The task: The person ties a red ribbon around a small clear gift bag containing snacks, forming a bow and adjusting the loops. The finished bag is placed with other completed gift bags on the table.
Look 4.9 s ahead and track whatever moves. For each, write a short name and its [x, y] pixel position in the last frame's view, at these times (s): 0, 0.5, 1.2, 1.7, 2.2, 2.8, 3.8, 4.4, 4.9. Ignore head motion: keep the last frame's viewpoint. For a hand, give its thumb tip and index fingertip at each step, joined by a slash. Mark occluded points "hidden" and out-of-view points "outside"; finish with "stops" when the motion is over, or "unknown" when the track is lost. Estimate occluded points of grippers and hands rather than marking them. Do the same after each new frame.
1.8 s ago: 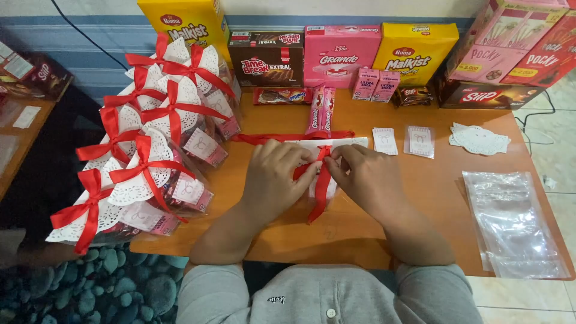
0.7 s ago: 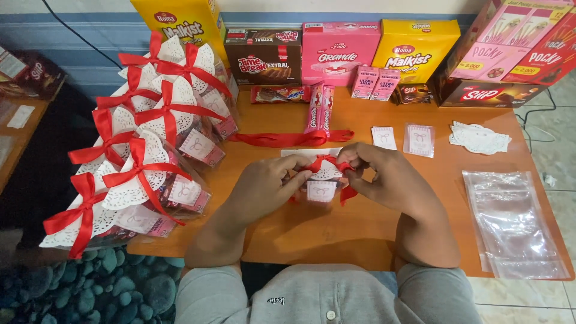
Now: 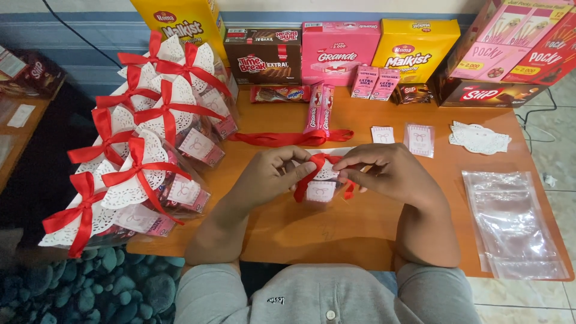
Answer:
red satin ribbon: [320, 160] [320, 160] [323, 147] [325, 142] [324, 143] [325, 140] [324, 141] [326, 149] [324, 151]
left hand: [310, 166]/[312, 164] [316, 174]/[313, 168] [315, 153]/[317, 147] [319, 150]/[319, 140] [312, 146]/[313, 140] [321, 154]/[313, 131] [315, 148]/[297, 136] [321, 154]/[329, 134] [322, 154]/[324, 141]
right hand: [345, 176]/[335, 170] [340, 170]/[334, 165] [330, 149]/[334, 137] [338, 141]/[347, 109] [347, 139]/[364, 96] [334, 148]/[367, 88] [338, 149]/[368, 89] [332, 153]/[345, 117] [333, 147]/[343, 131]

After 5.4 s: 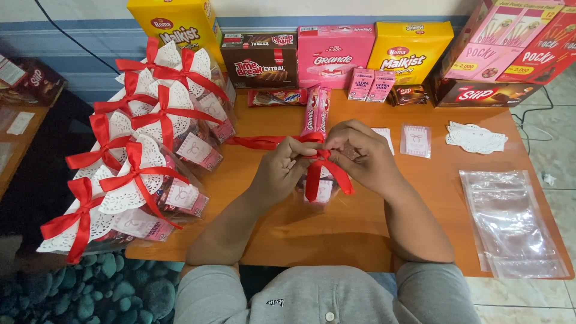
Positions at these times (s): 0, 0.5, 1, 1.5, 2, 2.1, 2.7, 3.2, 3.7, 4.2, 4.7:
left hand: [312, 158]/[314, 155] [309, 152]/[306, 150] [308, 150]/[304, 147] [302, 146]/[302, 142] [297, 141]/[297, 137] [299, 143]/[299, 138] [319, 163]/[314, 141] [314, 156]/[318, 146] [317, 159]/[318, 155] [319, 160]/[319, 159] [319, 162]/[319, 160]
right hand: [321, 154]/[324, 147] [331, 145]/[333, 142] [334, 146]/[326, 152] [324, 150]/[324, 142] [329, 152]/[325, 159] [326, 155]/[322, 168] [333, 153]/[323, 153] [335, 156]/[325, 150] [324, 160]/[324, 130] [322, 163]/[320, 124] [323, 159]/[318, 124]

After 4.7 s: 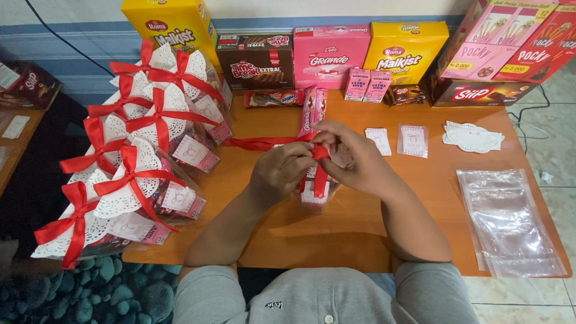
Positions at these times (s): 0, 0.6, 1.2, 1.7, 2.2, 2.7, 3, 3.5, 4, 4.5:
red satin ribbon: [320, 154] [315, 153] [316, 148] [319, 147] [323, 149] [311, 164] [311, 161] [309, 151] [307, 152] [311, 158]
left hand: [315, 164]/[315, 162] [306, 157]/[306, 158] [296, 155]/[297, 157] [290, 161]/[289, 161] [294, 166]/[294, 166] [311, 187]/[312, 185] [301, 181]/[305, 175] [291, 166]/[293, 162] [289, 164]/[292, 159] [285, 149]/[287, 141]
right hand: [319, 161]/[313, 126] [324, 148]/[324, 130] [338, 136]/[335, 126] [350, 128]/[343, 116] [346, 137]/[339, 124] [313, 156]/[312, 150] [322, 153]/[305, 143] [316, 156]/[319, 151] [316, 150]/[315, 144] [317, 166]/[318, 172]

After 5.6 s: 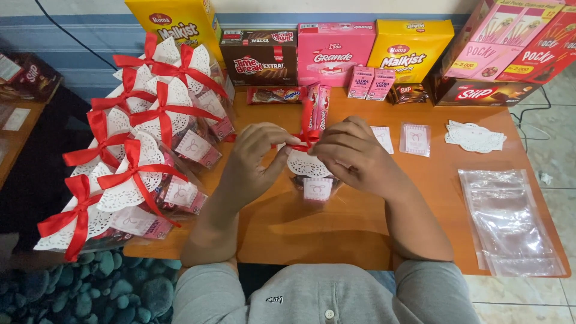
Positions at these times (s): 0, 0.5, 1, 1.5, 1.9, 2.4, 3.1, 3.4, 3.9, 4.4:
red satin ribbon: [306, 146] [313, 146] [321, 149] [323, 147] [325, 148] [330, 142] [337, 138] [347, 147] [331, 153] [319, 158]
left hand: [288, 148]/[295, 144] [306, 153]/[306, 144] [315, 160]/[312, 142] [316, 153]/[318, 143] [320, 158]/[318, 147] [321, 156]/[318, 147] [319, 154]/[316, 148] [313, 158]/[308, 148] [259, 158]/[251, 157] [235, 186]/[259, 178]
right hand: [317, 155]/[310, 152] [321, 150]/[317, 143] [334, 155]/[328, 138] [334, 143]/[333, 139] [331, 149]/[335, 143] [340, 144]/[343, 141] [394, 118]/[400, 118] [422, 112]/[431, 117] [441, 111]/[449, 115] [404, 177]/[401, 175]

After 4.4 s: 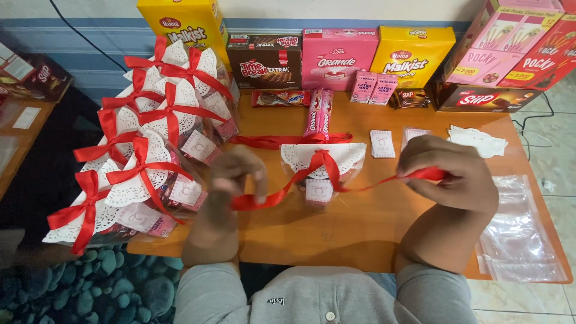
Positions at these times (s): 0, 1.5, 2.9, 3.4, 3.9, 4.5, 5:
red satin ribbon: [321, 157] [323, 153] [326, 147] [322, 143] [322, 145] [315, 154] [312, 154]
left hand: [240, 182]/[263, 175] [302, 163]/[298, 167] [311, 154]/[319, 144] [311, 147]/[315, 138] [314, 149]/[317, 137] [324, 154]/[321, 145] [324, 167]/[324, 137]
right hand: [404, 177]/[402, 175] [345, 157]/[346, 152] [345, 149]/[342, 145] [338, 148]/[333, 139] [336, 154]/[323, 145] [335, 160]/[310, 155] [329, 157]/[308, 146]

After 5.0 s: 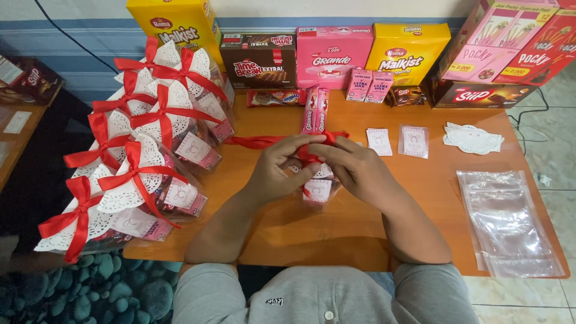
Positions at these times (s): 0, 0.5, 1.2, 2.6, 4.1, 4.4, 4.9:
left hand: [321, 168]/[321, 137] [312, 153]/[321, 152] [314, 160]/[308, 153] [307, 157]/[313, 159] [291, 154]/[288, 152] [295, 148]/[291, 144] [300, 143]/[289, 144]
right hand: [326, 157]/[304, 147] [330, 156]/[328, 137] [326, 172]/[319, 167] [333, 150]/[330, 141] [320, 154]/[316, 152] [317, 161]/[314, 165] [319, 168]/[317, 161]

